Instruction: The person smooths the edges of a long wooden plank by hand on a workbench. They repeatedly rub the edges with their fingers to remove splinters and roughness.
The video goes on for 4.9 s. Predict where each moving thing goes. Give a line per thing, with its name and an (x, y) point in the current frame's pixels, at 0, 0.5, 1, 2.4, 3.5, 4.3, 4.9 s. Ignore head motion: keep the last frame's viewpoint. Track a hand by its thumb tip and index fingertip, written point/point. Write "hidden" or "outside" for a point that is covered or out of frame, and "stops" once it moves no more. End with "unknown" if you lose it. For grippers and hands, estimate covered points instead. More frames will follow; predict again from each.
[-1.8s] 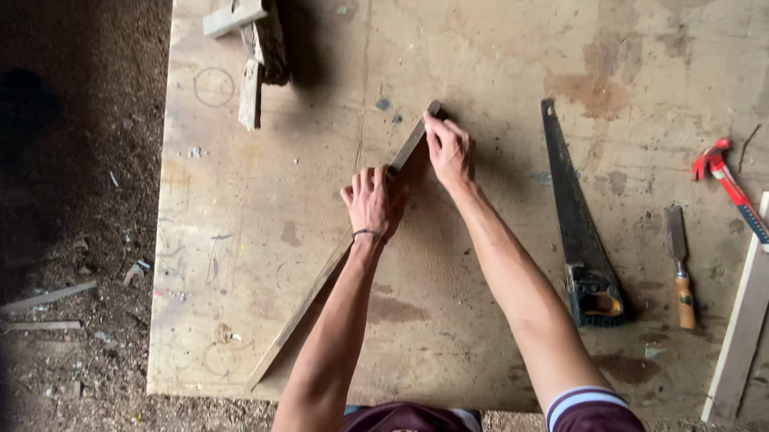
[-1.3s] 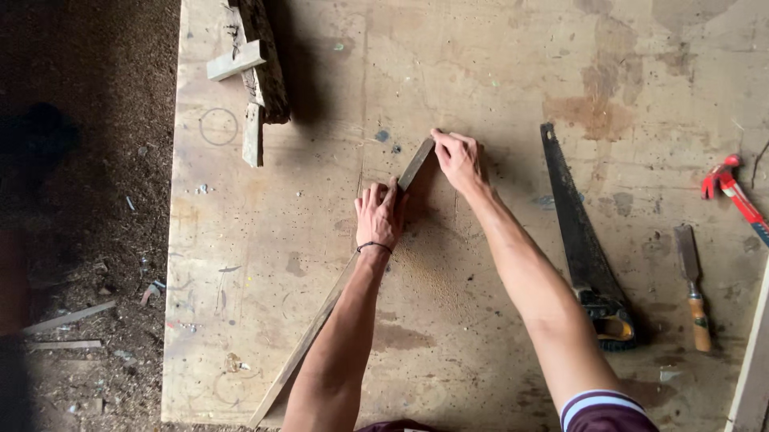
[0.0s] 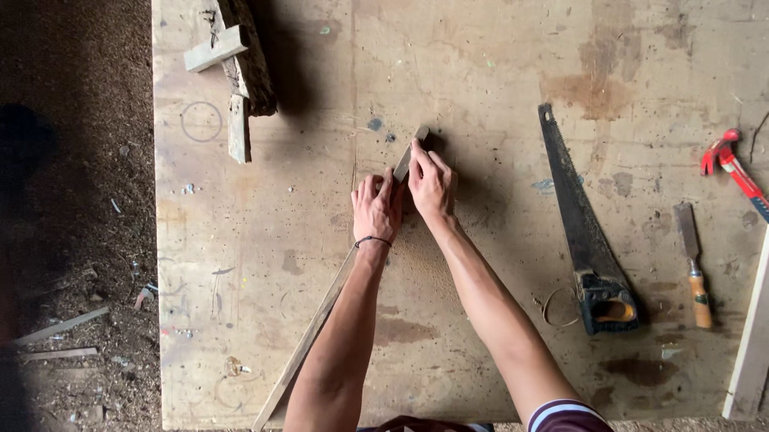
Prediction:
right hand: (415, 153)/(417, 137) (418, 141)/(418, 128) (419, 134)/(418, 128) (412, 137)/(411, 123) (412, 165)/(412, 147) (410, 167)/(407, 152) (407, 160)/(406, 147)

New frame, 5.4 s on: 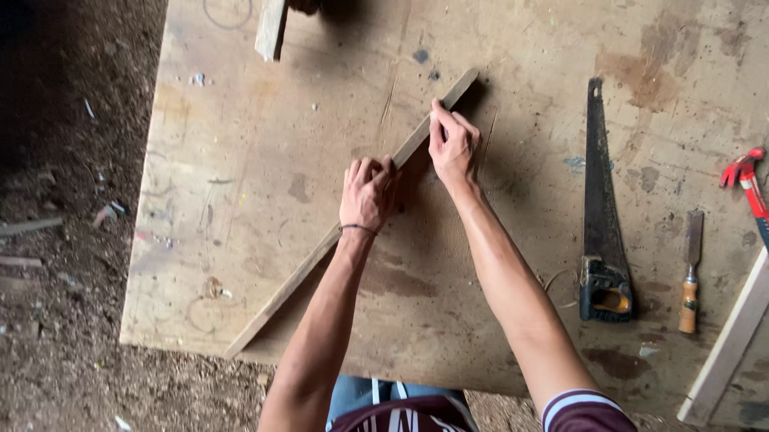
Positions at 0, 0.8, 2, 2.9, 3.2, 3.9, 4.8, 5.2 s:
long thin wooden plank: (351, 212) (355, 202) (361, 200) (363, 197) (366, 199) (364, 187) stops
left hand: (397, 174)/(391, 155) (399, 162)/(391, 145) (396, 173)/(393, 148) (399, 172)/(378, 128) (401, 168)/(378, 129) (371, 193)/(358, 184) (376, 185)/(364, 179) (379, 184)/(368, 179)
right hand: (435, 118)/(435, 103) (426, 120)/(426, 105) (415, 137)/(417, 120) (409, 155)/(405, 138) (405, 159)/(399, 141) (401, 154)/(400, 140) (392, 162)/(391, 147) (391, 168)/(388, 151)

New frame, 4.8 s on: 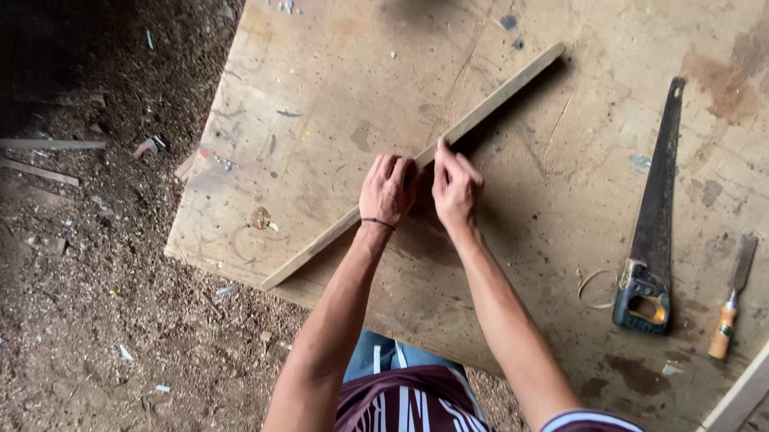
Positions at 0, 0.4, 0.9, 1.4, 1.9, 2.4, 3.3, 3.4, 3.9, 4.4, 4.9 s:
long thin wooden plank: (413, 167) (413, 168) (418, 170) (425, 168) (431, 169) (430, 168) (428, 167) (429, 166) stops
left hand: (420, 171)/(409, 162) (423, 170)/(413, 163) (423, 173)/(417, 162) (424, 179)/(423, 161) (413, 198)/(392, 175) (400, 202)/(390, 194) (400, 202)/(389, 196) (399, 202)/(389, 197) (400, 204)/(392, 195) stops
right hand: (438, 152)/(440, 136) (437, 157)/(438, 139) (436, 160)/(437, 146) (441, 164)/(440, 146) (440, 152)/(442, 135) (437, 168)/(438, 151) (427, 176)/(426, 158) (427, 177)/(426, 160) (419, 183)/(418, 167) (410, 191)/(408, 174) (415, 188)/(414, 171)

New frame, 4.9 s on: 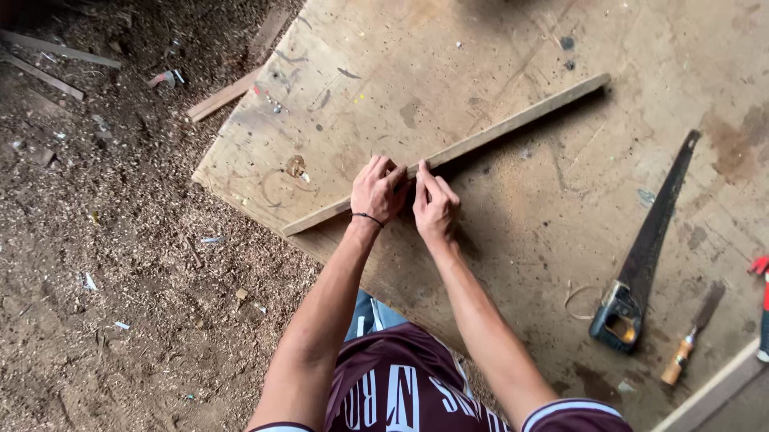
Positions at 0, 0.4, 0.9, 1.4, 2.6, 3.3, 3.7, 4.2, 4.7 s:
long thin wooden plank: (446, 155) (445, 156) (444, 155) (447, 155) (494, 133) stops
right hand: (424, 172)/(426, 155) (423, 169)/(427, 153) (417, 174)/(421, 157) (417, 163)/(420, 147) (452, 159)/(455, 143) (446, 159)/(447, 145) (447, 158)/(449, 147) (447, 159)/(450, 155) (444, 163)/(444, 160)

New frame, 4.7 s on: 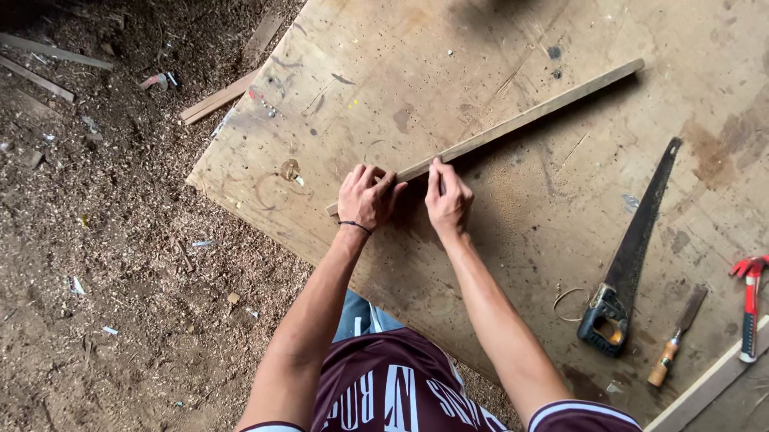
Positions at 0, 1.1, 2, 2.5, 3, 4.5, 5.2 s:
long thin wooden plank: (485, 137) (487, 136) (489, 134) (496, 129) (503, 114) stops
left hand: (403, 183)/(393, 175) (402, 183)/(393, 173) (401, 183)/(393, 174) (364, 199)/(370, 183) (376, 190)/(376, 174) (380, 193)/(382, 174) (383, 190)/(383, 173)
right hand: (436, 165)/(437, 163) (427, 167)/(426, 166) (413, 172)/(415, 169) (417, 178)/(417, 174) (417, 163)/(415, 157) (402, 175)/(400, 170) (410, 168)/(409, 163)

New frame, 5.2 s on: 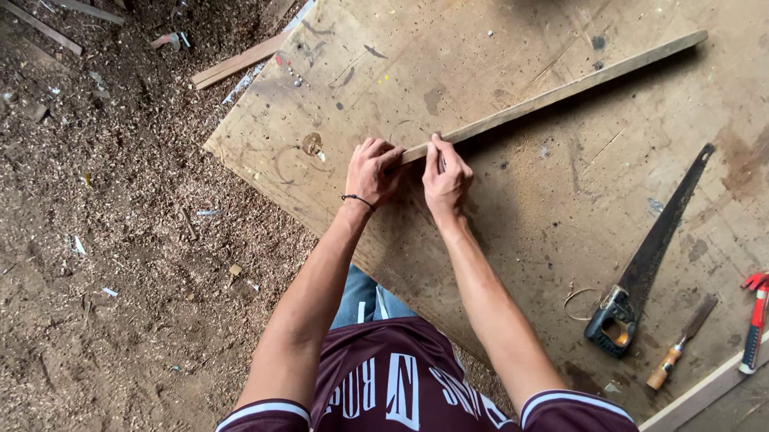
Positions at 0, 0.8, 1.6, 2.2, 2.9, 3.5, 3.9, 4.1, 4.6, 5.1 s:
long thin wooden plank: (538, 102) (535, 105) (535, 100) (533, 99) (534, 101) (531, 104) (526, 105) stops
left hand: (401, 169)/(402, 151) (401, 170)/(402, 153) (399, 168)/(401, 150) (401, 168)/(403, 149) (401, 167)/(403, 149) (395, 176)/(389, 151) (375, 179)/(380, 159) (376, 180)/(379, 160) (376, 176)/(378, 155) (378, 174)/(380, 154)
right hand: (431, 149)/(430, 143) (440, 153)/(440, 148) (449, 142)/(449, 142) (435, 152)/(439, 149) (428, 150)/(431, 145) (416, 162)/(418, 156) (414, 157)/(416, 152) (413, 157)/(414, 152) (403, 159)/(405, 153) (401, 155)/(402, 150)

